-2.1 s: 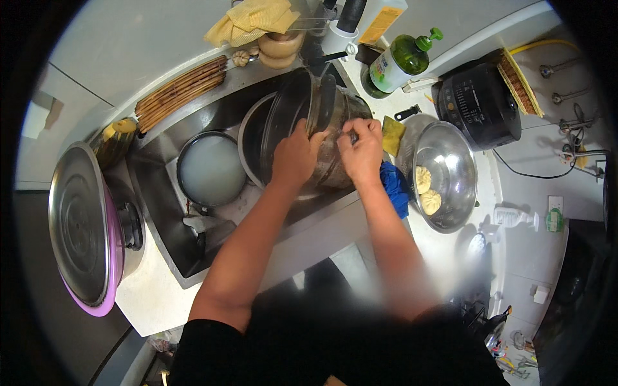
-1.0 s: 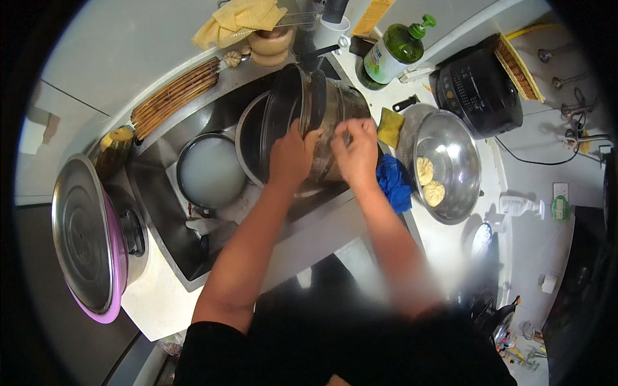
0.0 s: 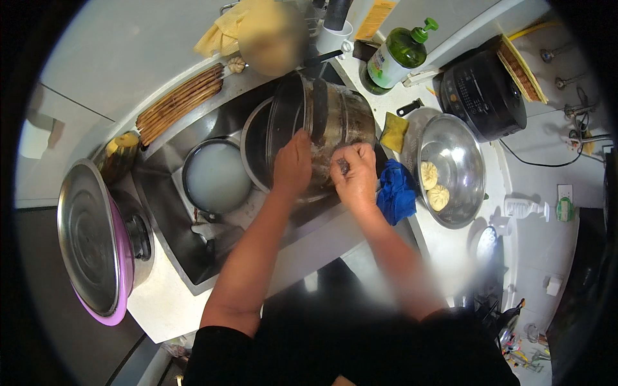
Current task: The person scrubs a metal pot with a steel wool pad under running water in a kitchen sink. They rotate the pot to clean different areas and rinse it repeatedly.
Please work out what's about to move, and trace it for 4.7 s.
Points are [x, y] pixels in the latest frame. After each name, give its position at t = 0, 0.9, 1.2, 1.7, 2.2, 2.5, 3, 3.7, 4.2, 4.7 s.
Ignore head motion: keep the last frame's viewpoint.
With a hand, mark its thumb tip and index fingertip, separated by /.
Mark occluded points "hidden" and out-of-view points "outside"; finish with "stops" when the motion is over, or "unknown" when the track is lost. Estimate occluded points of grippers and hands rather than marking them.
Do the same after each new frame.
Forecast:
steel wool pad: [344, 165] [328, 162] [329, 166] [350, 159] [340, 138] [343, 135] [334, 137] hidden hidden [327, 162]
left hand: [303, 133]/[308, 137] [303, 131]/[310, 145] [305, 132]/[311, 146] [306, 135]/[308, 148] [303, 137]/[308, 146] [302, 137]/[305, 148] [299, 138]/[302, 151] [296, 137]/[300, 148] [290, 141]/[292, 151] [293, 138]/[294, 156]
right hand: [332, 163]/[334, 158] [325, 160]/[328, 157] [328, 161]/[331, 157] [339, 157]/[341, 152] [332, 139]/[333, 131] [335, 135]/[336, 129] [327, 137]/[328, 128] [321, 130]/[322, 123] [327, 137]/[329, 131] [324, 154]/[328, 150]

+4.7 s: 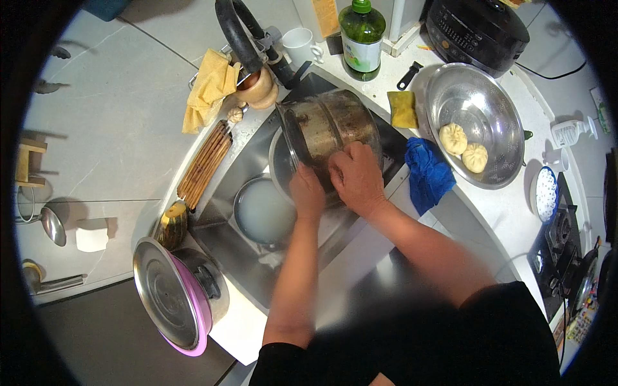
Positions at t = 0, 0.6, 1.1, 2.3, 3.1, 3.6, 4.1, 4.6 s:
steel wool pad: [339, 171] [336, 145] [348, 154] [345, 113] [357, 145] [355, 149] [322, 154] hidden
left hand: [302, 161]/[314, 174] [306, 158]/[317, 165] [312, 158]/[323, 164] [315, 160]/[326, 168] [316, 160]/[328, 168] [314, 162]/[325, 169] [318, 179]/[318, 181] [310, 180]/[312, 184]
right hand: [333, 165]/[335, 160] [331, 148]/[333, 144] [338, 157]/[340, 153] [340, 121]/[339, 118] [350, 147]/[348, 144] [346, 151]/[345, 147] [323, 159]/[317, 147] [310, 147]/[308, 141]

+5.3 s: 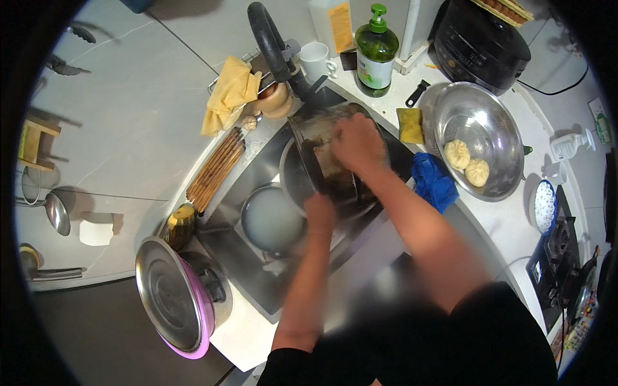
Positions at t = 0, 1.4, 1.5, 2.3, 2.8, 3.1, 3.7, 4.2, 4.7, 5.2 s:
steel wool pad: hidden [342, 179] [344, 176] [337, 121] [340, 114] [360, 170] [361, 176] [361, 179] [375, 183] [371, 174]
left hand: [324, 189]/[325, 201] [304, 185]/[295, 170] [315, 180]/[296, 164] [334, 184]/[300, 160] stops
right hand: [334, 140]/[337, 136] [343, 187]/[337, 172] [345, 183]/[339, 165] [339, 128]/[336, 117] [341, 124]/[338, 116] [359, 167]/[351, 162] [359, 175]/[352, 169] [361, 175]/[355, 168] [372, 180]/[367, 174] [370, 171]/[365, 165]

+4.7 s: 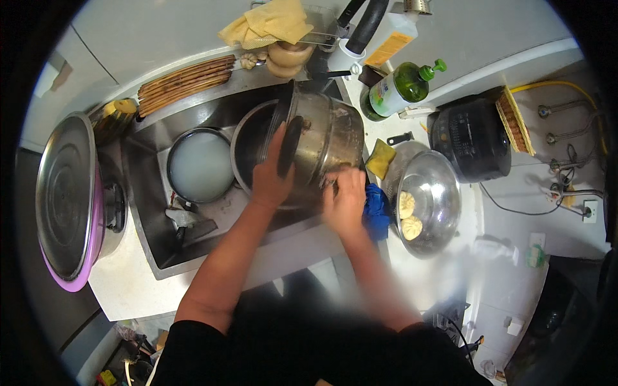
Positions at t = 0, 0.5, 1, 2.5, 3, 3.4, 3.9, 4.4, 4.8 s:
steel wool pad: [333, 186] [335, 177] [337, 171] [348, 152] [351, 135] [340, 150] [336, 153] [349, 137] [378, 147]
right hand: [331, 183]/[332, 175] [335, 174]/[335, 166] [335, 165]/[336, 159] [340, 158]/[347, 145] [345, 145]/[352, 135] [338, 159]/[342, 149] [334, 159]/[339, 149] [344, 141]/[353, 133] [392, 124]/[388, 124]

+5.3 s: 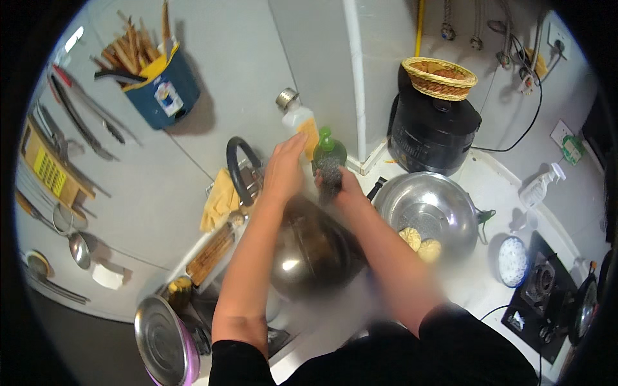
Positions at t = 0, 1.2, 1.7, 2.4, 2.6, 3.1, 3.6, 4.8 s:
steel wool pad: [330, 179] [320, 197] [315, 242] [315, 237] [324, 263] [321, 266] [323, 262] [326, 263]
left hand: [291, 161]/[306, 137] [304, 168]/[310, 145] [282, 249]/[275, 232] [280, 253]/[283, 237] [281, 255]/[281, 235] [284, 257]/[284, 239] [285, 256]/[289, 244] [285, 255]/[287, 246]
right hand: [333, 164]/[323, 164] [318, 176]/[311, 184] [314, 246]/[312, 231] [314, 239]/[311, 234] [323, 261]/[318, 255] stops

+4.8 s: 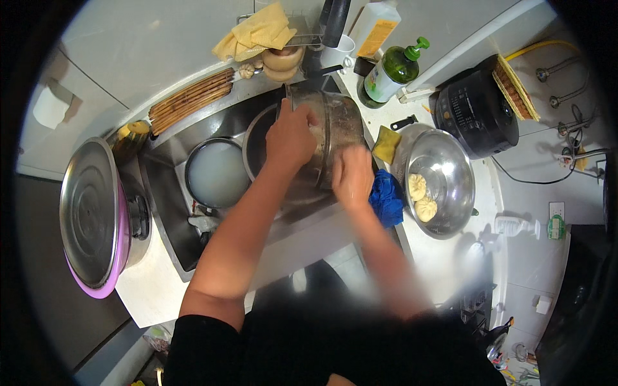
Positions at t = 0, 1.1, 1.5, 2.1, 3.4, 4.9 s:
large stained metal pot: [321, 143] [322, 143] [318, 142] [314, 142] [309, 142] [308, 142]
steel wool pad: [341, 164] [340, 178] [345, 181] [347, 167] [327, 133] [315, 173]
left hand: [301, 132]/[308, 123] [294, 133]/[302, 124] [290, 133]/[299, 126] [254, 144]/[268, 138] [269, 143]/[278, 130] [277, 156]/[268, 122]
right hand: [337, 157]/[339, 152] [340, 172]/[341, 167] [342, 173]/[345, 165] [343, 163]/[344, 155] [327, 137]/[326, 128] [309, 170]/[309, 159]

